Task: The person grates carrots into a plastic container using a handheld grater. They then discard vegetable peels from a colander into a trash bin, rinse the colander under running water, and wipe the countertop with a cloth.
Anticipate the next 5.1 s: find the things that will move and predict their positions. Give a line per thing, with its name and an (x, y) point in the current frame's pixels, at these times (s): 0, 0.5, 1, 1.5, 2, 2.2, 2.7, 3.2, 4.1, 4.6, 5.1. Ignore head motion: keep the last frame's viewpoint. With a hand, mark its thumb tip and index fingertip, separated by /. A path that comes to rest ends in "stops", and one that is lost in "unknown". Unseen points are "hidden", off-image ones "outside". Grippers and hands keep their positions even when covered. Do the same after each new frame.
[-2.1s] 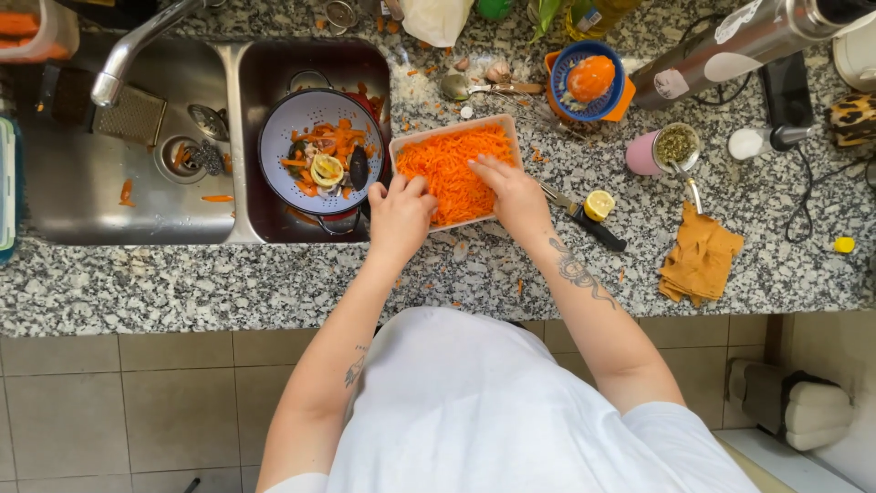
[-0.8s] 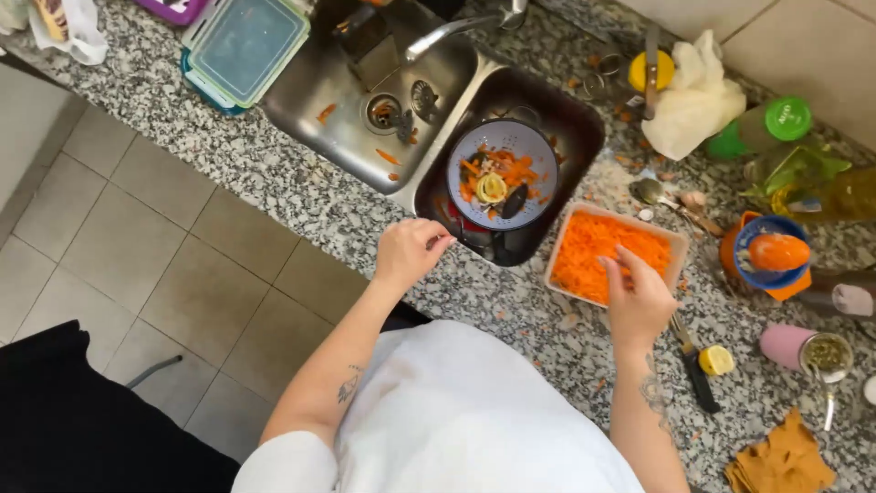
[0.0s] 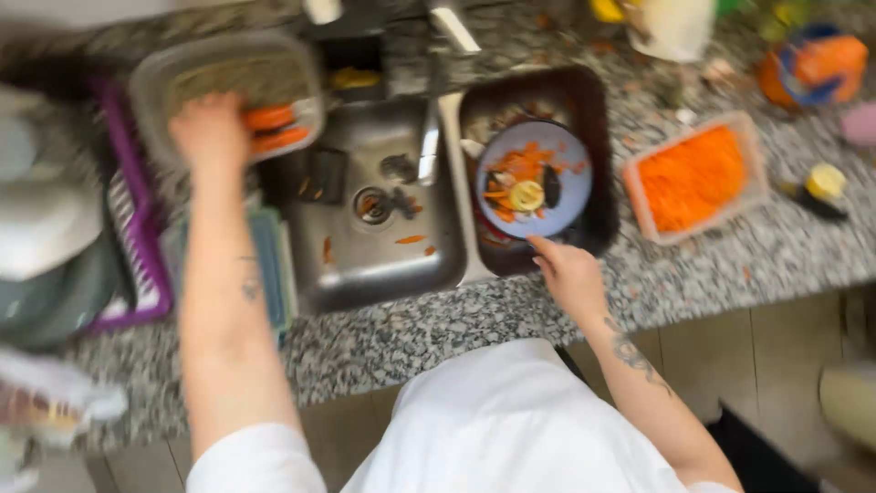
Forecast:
peeled carrot: (267, 118) (344, 191) (428, 271) (559, 124) (284, 82) (261, 99) (255, 121) stops
white plastic bag of lettuce: hidden hidden hidden hidden outside outside outside outside outside outside (118, 376)
right hand: (537, 260)/(531, 240) (621, 236)/(608, 216) (824, 218)/(844, 202) (833, 242)/(840, 233) (809, 222)/(819, 222) (744, 213)/(762, 204) (495, 252)/(496, 220) (298, 370)/(276, 373) outside outside (126, 426)/(113, 435)

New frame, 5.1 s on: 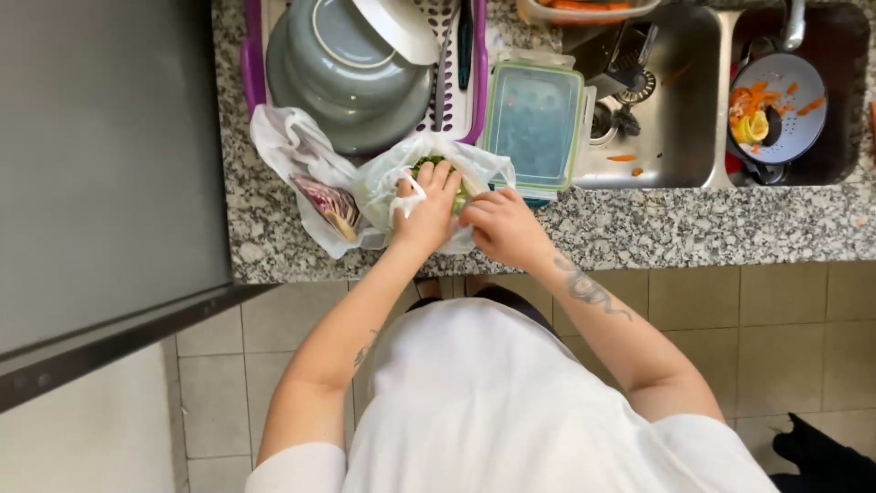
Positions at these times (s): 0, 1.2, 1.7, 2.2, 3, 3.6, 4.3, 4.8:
light blue colander: (777, 108) (777, 108) (755, 113) (805, 96) outside outside outside outside
white plastic bag of lettuce: (427, 189) (397, 200) (397, 200) (397, 200) hidden hidden hidden hidden
vegetable peels and lemon scraps: (754, 116) (754, 116) (739, 121) (770, 113) outside outside outside outside
left hand: (446, 212)/(454, 176) (563, 183)/(572, 168) (689, 152)/(684, 134) (750, 80)/(756, 69) outside outside outside outside
right hand: (473, 216)/(467, 218) (763, 200)/(783, 186) (775, 156)/(815, 148) (826, 149)/(820, 154) outside outside outside outside

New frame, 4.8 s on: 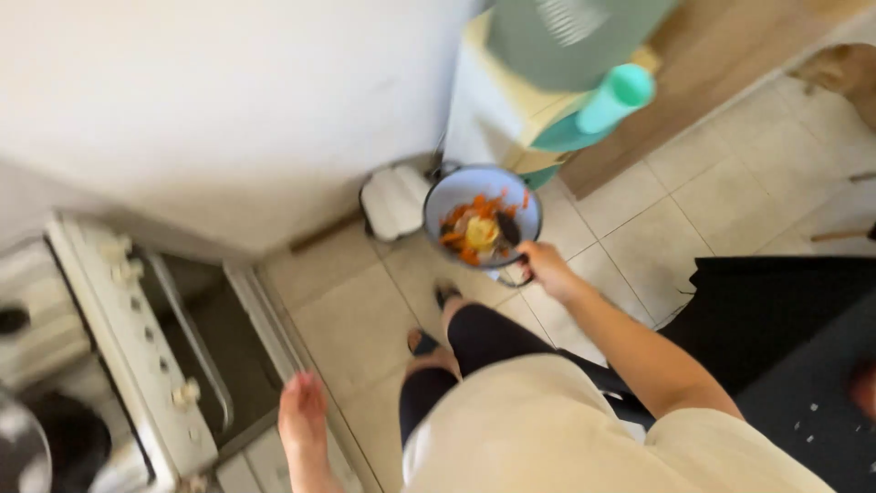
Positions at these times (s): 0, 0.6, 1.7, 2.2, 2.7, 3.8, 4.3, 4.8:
light blue colander: (482, 216) (436, 190) (382, 178) (371, 173) (375, 169) (388, 152) (390, 157) (397, 157)
vegetable peels and lemon scraps: (478, 229) (468, 210) (393, 211) (393, 211) (393, 211) (393, 211) (393, 211) hidden
left hand: (295, 389)/(299, 385) (312, 365)/(318, 363) (344, 366)/(352, 368) (418, 193)/(421, 186) (423, 184)/(425, 178) (404, 191)/(401, 184) (399, 185)/(399, 177) (380, 181)/(380, 181)
right hand: (520, 253)/(518, 262) (478, 206)/(483, 208) (406, 187)/(414, 171) (413, 182)/(420, 182) (415, 178)/(420, 181) (417, 167)/(429, 170) (421, 169)/(433, 174) (430, 171)/(440, 174)

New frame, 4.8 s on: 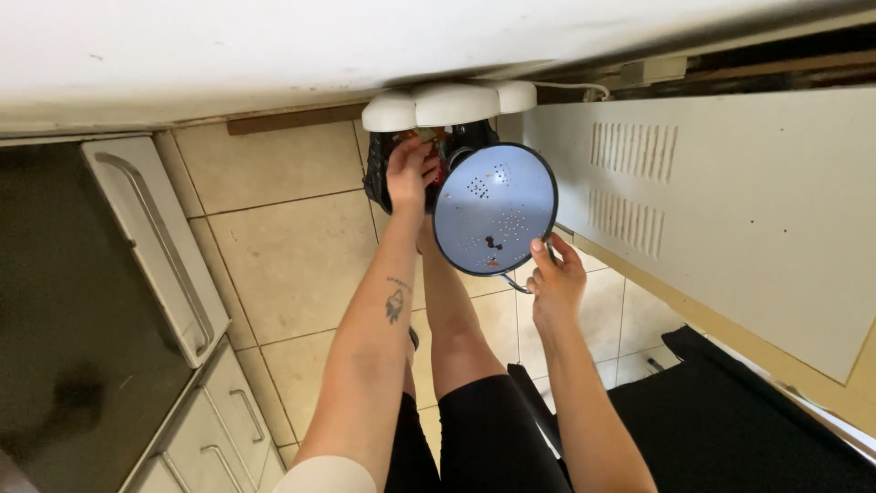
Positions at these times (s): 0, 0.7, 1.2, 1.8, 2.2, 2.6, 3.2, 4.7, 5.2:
light blue colander: (495, 210) outside outside outside outside outside outside outside outside
left hand: (422, 155)/(420, 148) outside outside outside outside outside outside outside outside
right hand: (537, 243)/(546, 241) (496, 473)/(497, 460) outside outside outside outside outside outside outside

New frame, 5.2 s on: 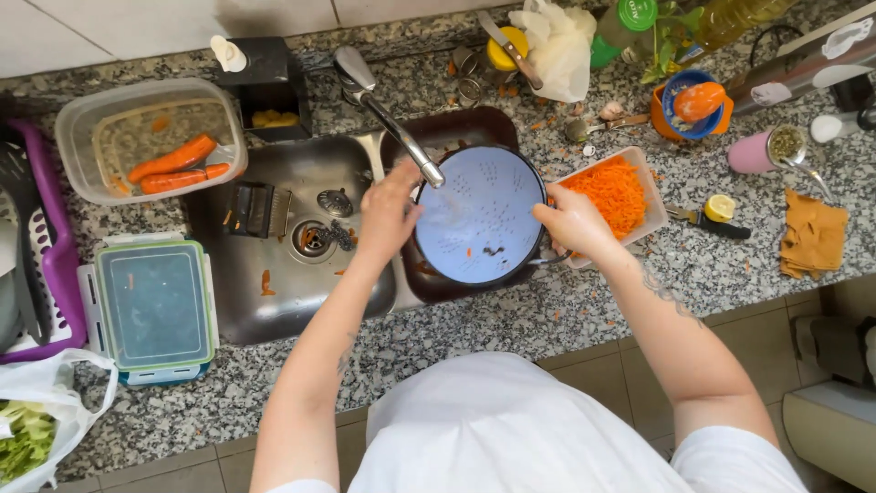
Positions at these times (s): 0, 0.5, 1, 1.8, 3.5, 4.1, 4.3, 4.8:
light blue colander: (480, 215) (407, 224) (452, 180) (475, 193) (388, 228) (462, 220) (463, 202) (451, 193)
left hand: (422, 207)/(414, 176) (343, 194)/(319, 178) (507, 255)/(507, 216) (413, 193)/(425, 188) (455, 227)/(429, 188) (377, 155)/(354, 114) (363, 128)/(370, 59) (365, 230)/(366, 206)
right hand: (531, 215)/(532, 199) (453, 227)/(445, 214) (510, 201)/(508, 153) (537, 201)/(535, 169) (438, 215)/(439, 217) (502, 255)/(506, 248) (482, 249)/(488, 247) (469, 254)/(487, 244)

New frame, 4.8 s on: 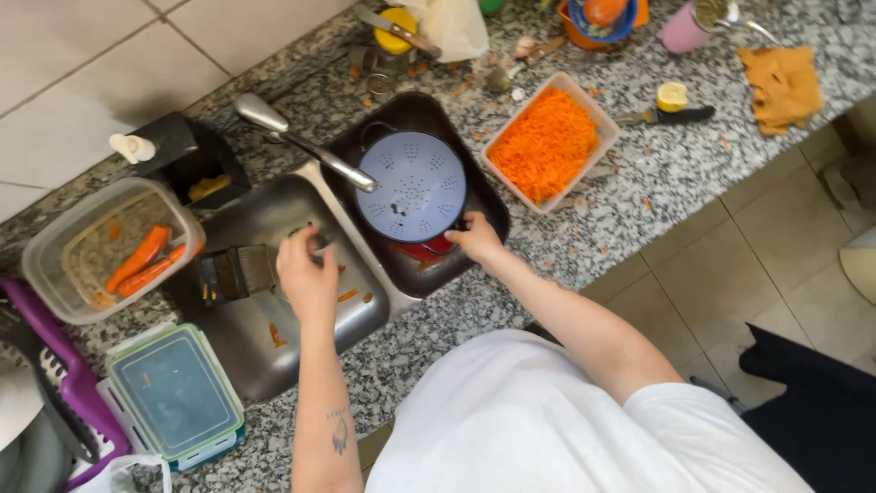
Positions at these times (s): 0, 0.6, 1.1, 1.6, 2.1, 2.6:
orange cleaning cloth: (782, 88) (782, 88) (785, 91) (641, 199) (407, 312) (530, 309)
left hand: (330, 251)/(319, 229) (479, 289)/(475, 270) (708, 228)/(703, 218) (652, 303)/(641, 290) (508, 434)/(501, 417) (493, 489)/(491, 475)
right hand: (448, 237)/(463, 221) (715, 170)/(704, 156) (806, 71)/(806, 49) (643, 215)/(650, 172) (408, 318)/(397, 301) (541, 351)/(520, 374)

